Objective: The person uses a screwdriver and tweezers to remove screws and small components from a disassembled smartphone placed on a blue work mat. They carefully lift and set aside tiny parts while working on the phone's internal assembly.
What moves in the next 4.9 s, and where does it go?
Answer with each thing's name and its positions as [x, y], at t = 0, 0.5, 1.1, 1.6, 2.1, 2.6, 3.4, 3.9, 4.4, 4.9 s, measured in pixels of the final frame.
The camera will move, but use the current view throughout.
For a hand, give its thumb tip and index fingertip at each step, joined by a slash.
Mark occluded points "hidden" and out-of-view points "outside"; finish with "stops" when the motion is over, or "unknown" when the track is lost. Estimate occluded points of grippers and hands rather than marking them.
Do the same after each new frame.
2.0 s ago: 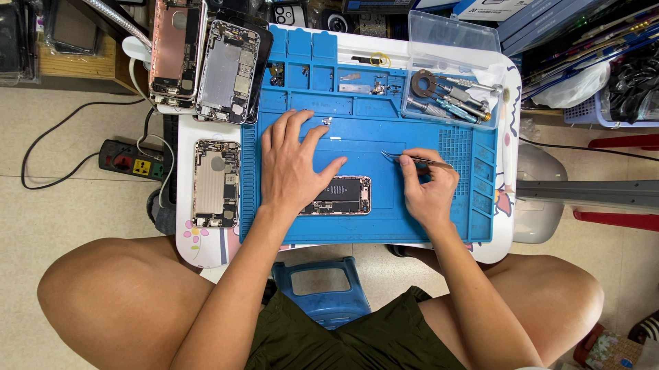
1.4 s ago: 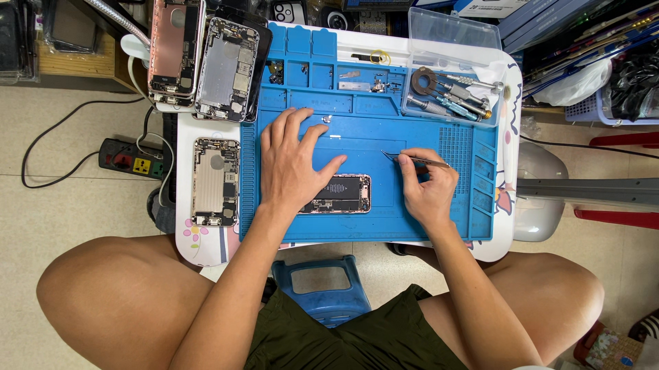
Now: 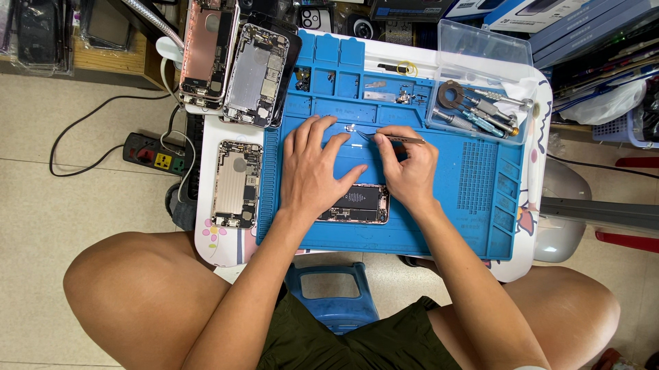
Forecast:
curved metal tweezers: [391, 138] [390, 138] [389, 138] [441, 167] [422, 181] [416, 178] stops
right hand: [381, 133]/[377, 136] [377, 134]/[375, 133] [376, 132]/[374, 133] [430, 161]/[426, 160] [408, 175]/[406, 175] [403, 171]/[401, 172] stops

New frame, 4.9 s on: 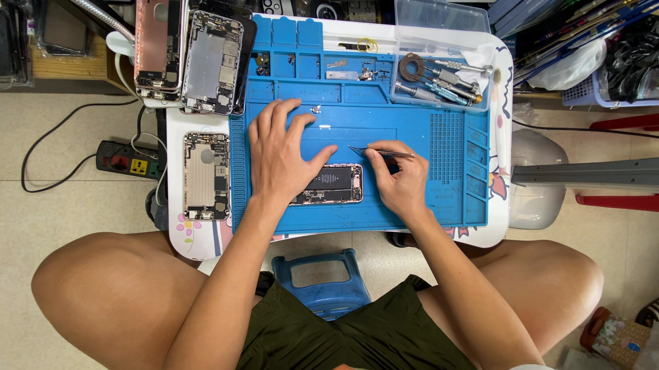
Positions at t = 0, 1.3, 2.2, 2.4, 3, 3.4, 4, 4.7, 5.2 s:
curved metal tweezers: [383, 153] [387, 149] [362, 111] [359, 110] [356, 109] [356, 108] [357, 108] [409, 176] [408, 179]
right hand: [371, 146]/[368, 149] [376, 144]/[372, 147] [351, 109]/[348, 116] [348, 109]/[345, 112] [342, 107]/[341, 109] [344, 107]/[341, 110] [345, 108]/[342, 111] [396, 171]/[394, 171] [395, 173]/[393, 175]

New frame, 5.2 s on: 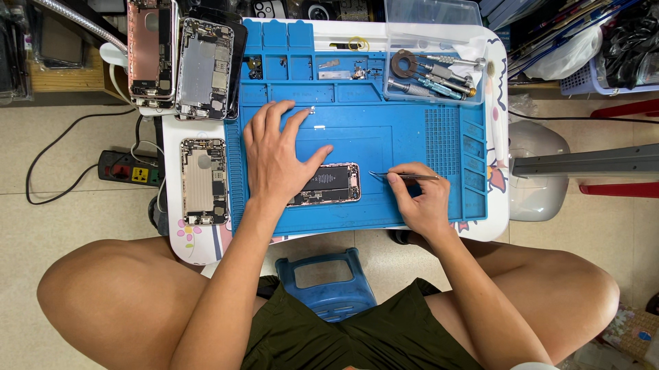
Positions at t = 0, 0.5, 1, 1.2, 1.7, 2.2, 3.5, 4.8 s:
curved metal tweezers: [405, 176] [408, 171] [360, 114] [352, 109] [352, 109] [352, 110] [384, 151] [392, 159]
right hand: [391, 170]/[389, 173] [397, 167]/[392, 169] [348, 109]/[344, 112] [339, 108]/[336, 112] [340, 107]/[336, 111] [341, 107]/[336, 111] [370, 145]/[368, 145] [380, 153]/[376, 154]

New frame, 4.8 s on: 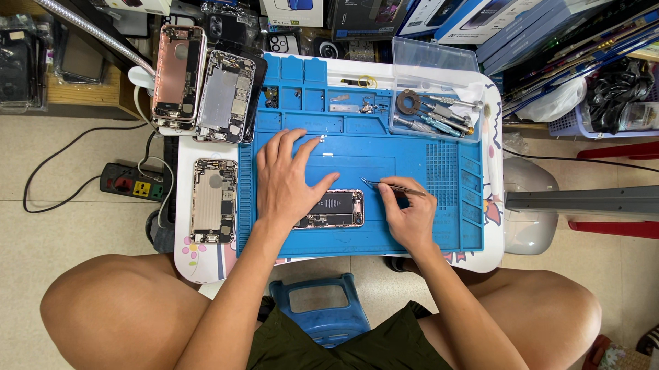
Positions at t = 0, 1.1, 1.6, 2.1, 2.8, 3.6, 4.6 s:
curved metal tweezers: [395, 188] [391, 190] [391, 187] [390, 188] [394, 181] [392, 183] [410, 211]
left hand: [335, 176]/[316, 144] [336, 176]/[317, 143] [336, 176]/[317, 143] [336, 174]/[317, 144] [351, 181]/[352, 181] [348, 185]/[349, 187] [364, 191]/[362, 190]
right hand: [384, 182]/[380, 182] [379, 183]/[376, 185] [380, 180]/[377, 182] [380, 181]/[376, 181] [384, 180]/[378, 179] [377, 182]/[371, 182] [388, 201]/[381, 204]

